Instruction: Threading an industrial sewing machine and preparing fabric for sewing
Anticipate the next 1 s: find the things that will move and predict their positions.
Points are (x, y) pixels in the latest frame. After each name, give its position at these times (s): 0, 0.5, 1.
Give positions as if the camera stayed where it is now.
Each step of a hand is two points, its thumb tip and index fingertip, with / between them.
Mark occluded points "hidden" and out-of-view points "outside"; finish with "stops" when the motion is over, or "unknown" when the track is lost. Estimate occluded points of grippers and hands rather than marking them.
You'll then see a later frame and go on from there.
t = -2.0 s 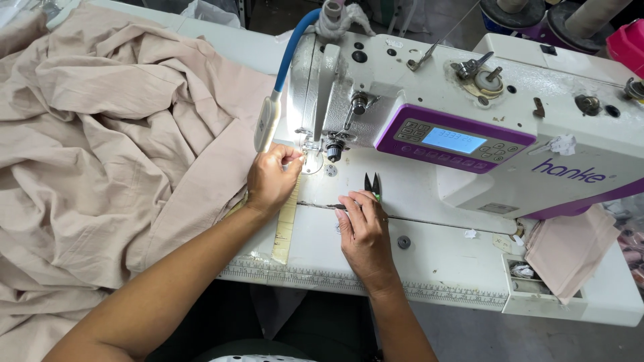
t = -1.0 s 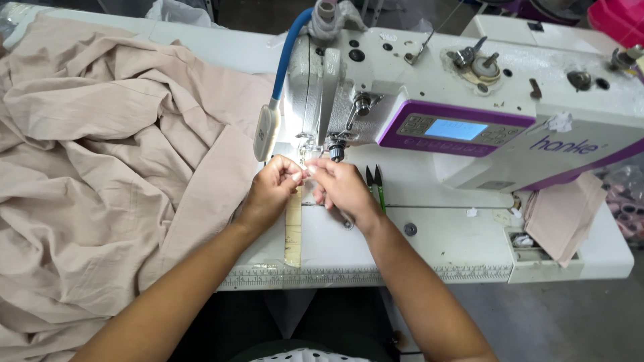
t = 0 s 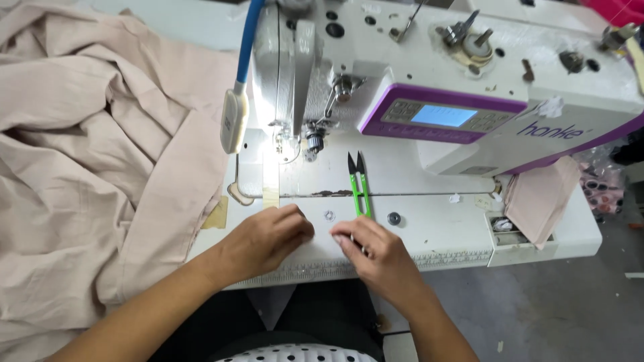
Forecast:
green thread snips: (360, 187) (358, 165) (312, 239)
left hand: (307, 239)/(307, 234) (269, 191)/(269, 193) (281, 199)/(282, 201)
right hand: (338, 241)/(330, 233) (358, 177)/(361, 166) (314, 213)/(293, 224)

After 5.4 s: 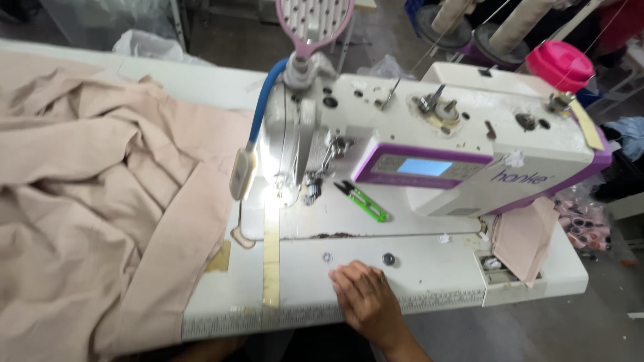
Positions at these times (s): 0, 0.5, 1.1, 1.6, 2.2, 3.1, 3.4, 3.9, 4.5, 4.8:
metal bobbin case: hidden (296, 261) (296, 248) (291, 246) (266, 232) (287, 247) stops
bobbin with pale thread: hidden hidden hidden (301, 245) (384, 213) (346, 222) stops
thin silver washer: (327, 257) (327, 257) (327, 257) (327, 257) (327, 257) (327, 257) (323, 259) (322, 257) (288, 249) (287, 247)
right hand: (335, 287)/(332, 274) (324, 261)/(311, 253) (301, 251)/(299, 235) (301, 253)/(301, 234) (376, 217)/(377, 206) (326, 260)/(328, 254) (327, 256)/(332, 258) (328, 257)/(334, 257) (293, 246)/(298, 247) (293, 249)/(294, 246)

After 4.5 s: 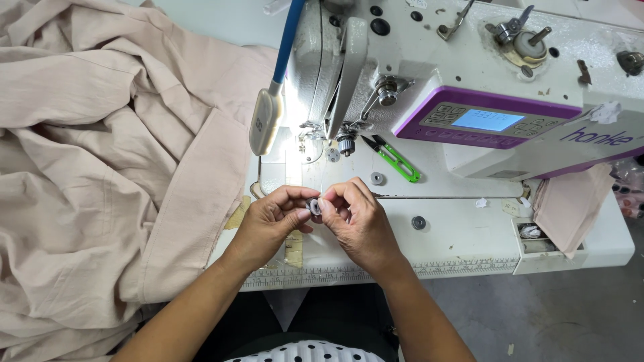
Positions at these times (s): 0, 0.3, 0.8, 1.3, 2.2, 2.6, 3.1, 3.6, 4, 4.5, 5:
green thread snips: (392, 158) (392, 158) (392, 158) (392, 158) (392, 158) (392, 158) (392, 158) (392, 158) (392, 158) (392, 158) (350, 214)
metal bobbin case: (313, 206) (315, 205) (314, 206) (311, 201) (315, 207) (311, 213) (312, 229) (306, 220) (313, 219) (312, 181) (311, 180)
bobbin with pale thread: (378, 179) (378, 179) (378, 179) (378, 179) (320, 204) hidden hidden hidden hidden hidden hidden
left hand: (310, 211)/(315, 193) (311, 210)/(316, 192) (311, 211)/(317, 192) (309, 207)/(315, 187) (314, 210)/(320, 196) (309, 217)/(317, 203) (313, 239)/(316, 222) (313, 226)/(309, 202) (312, 221)/(313, 199) (316, 189)/(318, 178) (316, 186)/(317, 175)
right hand: (320, 203)/(326, 204) (322, 206)/(322, 203) (328, 208)/(322, 203) (381, 189)/(385, 172) (320, 217)/(324, 195) (337, 222)/(327, 208) (330, 221)/(323, 223) (344, 233)/(334, 239) (348, 251)/(316, 254) (374, 206)/(368, 200) (353, 215)/(346, 197)

